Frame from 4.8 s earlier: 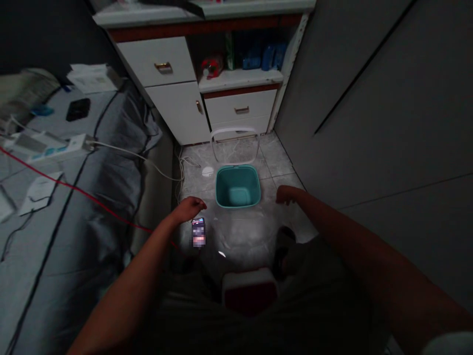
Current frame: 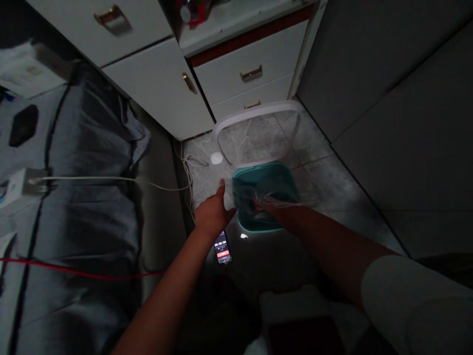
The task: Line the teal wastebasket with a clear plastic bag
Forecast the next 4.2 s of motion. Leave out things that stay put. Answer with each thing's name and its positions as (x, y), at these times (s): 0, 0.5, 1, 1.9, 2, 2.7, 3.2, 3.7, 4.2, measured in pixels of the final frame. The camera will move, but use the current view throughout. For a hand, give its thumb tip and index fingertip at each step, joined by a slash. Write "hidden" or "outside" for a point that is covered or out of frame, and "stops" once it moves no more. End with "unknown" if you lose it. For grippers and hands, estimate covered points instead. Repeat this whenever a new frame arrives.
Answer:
left hand: (234, 210)/(222, 180) (237, 196)/(224, 180) (221, 209)/(221, 191) (231, 218)/(235, 214) (230, 216)/(233, 214) (232, 217)/(232, 215) (233, 230)/(237, 230) (234, 233)/(238, 234) (232, 225)/(236, 221)

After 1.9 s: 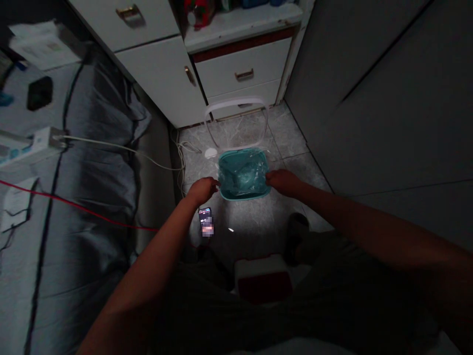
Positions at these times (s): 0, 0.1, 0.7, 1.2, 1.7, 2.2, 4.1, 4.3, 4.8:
left hand: (216, 189)/(220, 187) (215, 188)/(219, 187) (216, 186)/(217, 186) (217, 198)/(220, 199) (217, 203)/(221, 204) (217, 196)/(221, 195) (221, 153)/(217, 158) (221, 154)/(218, 158) (202, 140)/(209, 142)
right hand: (272, 183)/(271, 186) (273, 183)/(271, 185) (264, 188)/(263, 185) (277, 186)/(279, 187) (278, 193)/(278, 195) (276, 187)/(274, 187) (267, 147)/(267, 150) (266, 149)/(266, 151) (272, 124)/(267, 124)

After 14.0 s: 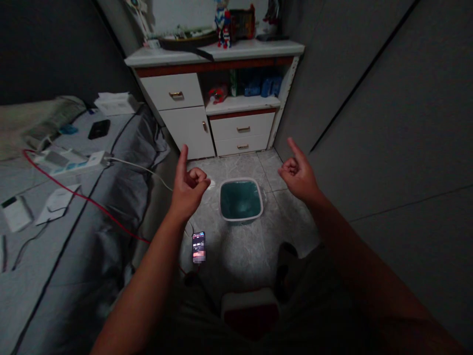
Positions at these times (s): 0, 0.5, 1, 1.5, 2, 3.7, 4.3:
white wastebasket rim ring: (241, 199) (241, 199) (241, 199) (241, 199) (239, 170) (236, 162) (236, 162)
left hand: (211, 182)/(184, 147) (205, 180)/(179, 154) (222, 218)/(223, 220) (226, 239)/(229, 234) (222, 235)/(227, 219) (213, 205)/(212, 205) (208, 192)/(209, 194)
right hand: (278, 170)/(288, 139) (285, 169)/(298, 144) (257, 217)/(256, 216) (256, 222)/(249, 224) (255, 166)/(249, 164) (266, 198)/(258, 196) unknown

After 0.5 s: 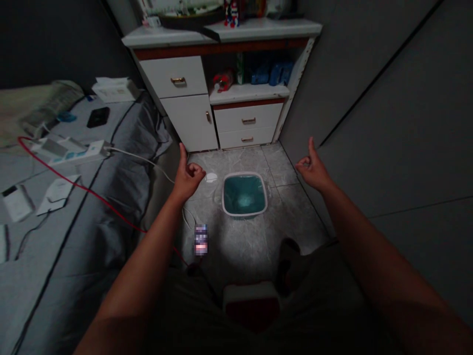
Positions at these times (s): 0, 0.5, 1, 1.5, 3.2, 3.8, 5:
clear plastic bag: (245, 195) (245, 195) (245, 195) (245, 195) (243, 194) (245, 193) (275, 260)
white wastebasket rim ring: (245, 194) (245, 194) (245, 193) (244, 163) (241, 154) stops
left hand: (209, 172)/(182, 144) (225, 212)/(226, 214) (229, 233)/(232, 228) (225, 228)/(229, 213) (215, 198)/(214, 198) (211, 185)/(212, 186) (160, 253)/(171, 222)
right hand: (294, 163)/(310, 137) (262, 212)/(260, 211) (259, 217)/(252, 218) (262, 159)/(256, 157) (270, 193)/(262, 191) unknown

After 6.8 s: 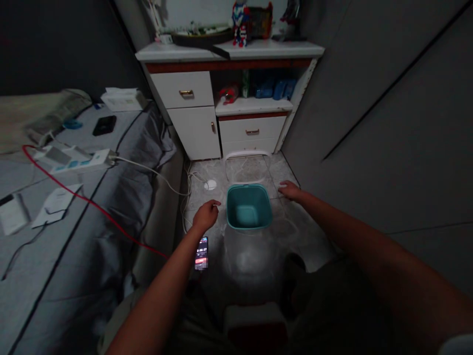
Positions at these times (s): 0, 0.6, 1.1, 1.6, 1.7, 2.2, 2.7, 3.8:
white wastebasket rim ring: (248, 167) (251, 182) (250, 207) stops
left hand: (214, 207)/(220, 204) (214, 206)/(217, 204) (230, 221)/(226, 226) (174, 165)/(206, 200) (156, 134)/(206, 172) (209, 147)/(212, 172) (233, 219)/(218, 230) (218, 228)/(224, 213)

